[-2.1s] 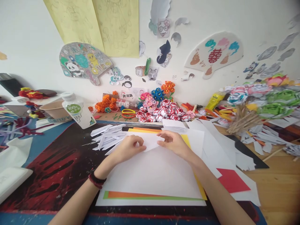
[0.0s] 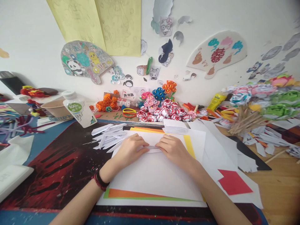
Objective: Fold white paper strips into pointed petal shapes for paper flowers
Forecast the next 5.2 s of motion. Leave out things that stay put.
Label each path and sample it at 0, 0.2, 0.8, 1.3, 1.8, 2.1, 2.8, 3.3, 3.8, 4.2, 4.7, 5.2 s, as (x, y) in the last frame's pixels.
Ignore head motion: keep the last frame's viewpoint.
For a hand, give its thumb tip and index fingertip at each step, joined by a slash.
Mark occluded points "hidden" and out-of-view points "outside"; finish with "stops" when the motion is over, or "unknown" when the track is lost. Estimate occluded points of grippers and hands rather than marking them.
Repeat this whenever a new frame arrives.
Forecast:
left hand: (148, 148)/(149, 147) (149, 149)/(149, 150) (149, 151)/(147, 152) (148, 152)/(146, 153) (147, 150)/(143, 153) (146, 152)/(143, 153) (148, 150)/(147, 148) (151, 149)/(150, 149) (146, 151)/(144, 153) (145, 153)/(142, 156) (147, 148)/(144, 153) (152, 150)/(151, 151)
right hand: (159, 145)/(156, 148) (159, 146)/(156, 149) (157, 148)/(154, 149) (158, 149)/(155, 150) (160, 149)/(157, 147) (161, 150)/(157, 146) (158, 148)/(155, 148) (156, 150)/(155, 151) (162, 147)/(161, 153) (163, 151)/(162, 155) (158, 147)/(160, 152) (156, 149)/(156, 154)

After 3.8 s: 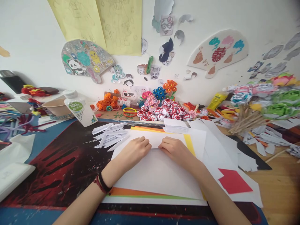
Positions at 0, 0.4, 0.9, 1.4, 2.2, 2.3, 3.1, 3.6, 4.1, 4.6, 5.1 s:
white paper strip: (155, 146) (153, 148) (153, 146) (154, 149) (154, 145) (153, 144) (107, 133) hidden hidden hidden hidden
white paper strip: hidden hidden hidden hidden hidden hidden hidden (178, 122) (176, 117) (154, 126) (156, 129)
left hand: (147, 149)/(145, 152) (146, 152)/(143, 155) (147, 147)/(144, 152) (153, 149)/(152, 150) (147, 142)/(148, 147) (147, 143)/(148, 146) (105, 135)/(107, 131) (173, 125)/(172, 124) (168, 118)/(168, 119) (147, 130)/(148, 124) (147, 141)/(153, 133)
right hand: (162, 146)/(162, 152) (163, 150)/(163, 154) (159, 146)/(160, 151) (156, 148)/(156, 153) (160, 146)/(159, 149) (160, 146)/(159, 147) (166, 133)/(166, 136) (189, 122)/(184, 124) (182, 122)/(181, 121) (157, 126)/(156, 131) (155, 129)/(153, 134)

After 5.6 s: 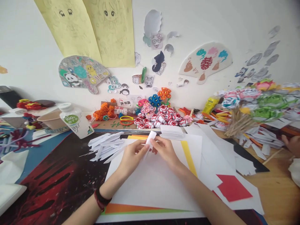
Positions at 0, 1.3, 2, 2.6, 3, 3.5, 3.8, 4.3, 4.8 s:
white paper strip: (150, 141) (148, 155) (148, 157) (148, 158) (147, 159) (149, 162) (152, 165) (154, 165) (153, 157)
left hand: (149, 144)/(150, 144) (146, 143)/(146, 145) (146, 144)/(146, 147) (146, 144)/(145, 148) (146, 144)/(145, 149) (146, 145)/(146, 152) (147, 145)/(146, 156) (149, 146)/(145, 158) (153, 149)/(151, 158)
right hand: (151, 139)/(148, 142) (149, 145)/(150, 143) (150, 145)/(151, 145) (150, 145)/(150, 146) (150, 145)/(150, 146) (150, 146)/(152, 150) (150, 148)/(152, 152) (151, 145)/(153, 148) (155, 141)/(156, 145)

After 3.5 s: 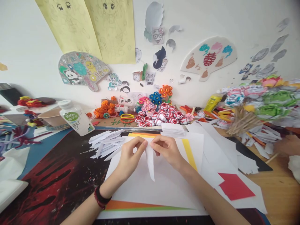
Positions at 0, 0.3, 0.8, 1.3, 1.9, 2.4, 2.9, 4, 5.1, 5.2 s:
white paper strip: (150, 159) (153, 162) (154, 162) (154, 155) (155, 153) (159, 148) (161, 145) (148, 149) (150, 153) (150, 153)
left hand: (147, 142)/(147, 150) (148, 143)/(146, 153) (150, 144)/(146, 155) (154, 146)/(151, 156) (156, 148)/(155, 156) (160, 155)/(156, 159) (161, 154)/(158, 161) (142, 139)/(143, 141) (146, 140)/(145, 142) (146, 140)/(145, 142)
right hand: (151, 144)/(153, 148) (150, 145)/(152, 150) (152, 143)/(154, 146) (156, 139)/(157, 143) (158, 136)/(159, 140) (163, 133)/(163, 136) (166, 130)/(167, 134) (150, 144)/(145, 139) (148, 146)/(146, 145) (148, 146)/(146, 145)

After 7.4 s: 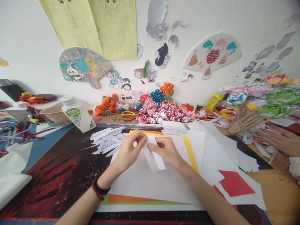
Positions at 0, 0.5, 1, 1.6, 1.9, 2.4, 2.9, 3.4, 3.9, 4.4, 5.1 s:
white paper strip: (154, 153) (155, 151) (149, 139) (157, 132) (153, 130) (151, 129) (150, 128) (152, 128) (153, 128) (148, 129) (147, 133)
left hand: (148, 137)/(146, 143) (148, 140)/(142, 149) (146, 136)/(144, 138) (151, 139)/(149, 143) (152, 141)/(149, 147) (151, 139)/(148, 144) (150, 139)/(148, 144) (152, 141)/(150, 148) (151, 142)/(150, 142) (141, 143)/(149, 144) (144, 145)/(149, 146)
right hand: (148, 145)/(148, 149) (150, 142)/(149, 145) (152, 141)/(151, 135) (153, 140)/(154, 142) (155, 136)/(158, 142) (154, 136)/(153, 143) (154, 136)/(155, 146) (157, 136)/(159, 149) (154, 137)/(155, 144) (153, 138)/(157, 146) (154, 137)/(154, 144)

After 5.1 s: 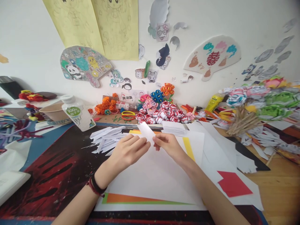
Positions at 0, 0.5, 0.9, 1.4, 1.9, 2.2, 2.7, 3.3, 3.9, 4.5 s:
white paper strip: (147, 133) (150, 128) (153, 128) (153, 130) (156, 128) stops
left hand: (144, 145)/(149, 145) (148, 139)/(148, 134) (149, 137)/(147, 140) (148, 137)/(144, 143) (150, 138)/(150, 141) (149, 138)/(148, 142) (149, 139)/(149, 143) (149, 139)/(149, 147) stops
right hand: (154, 137)/(154, 144) (152, 139)/(150, 140) (151, 141)/(148, 137) (150, 142)/(147, 139) (153, 139)/(150, 138) (153, 140)/(149, 137) (152, 139)/(151, 140) stops

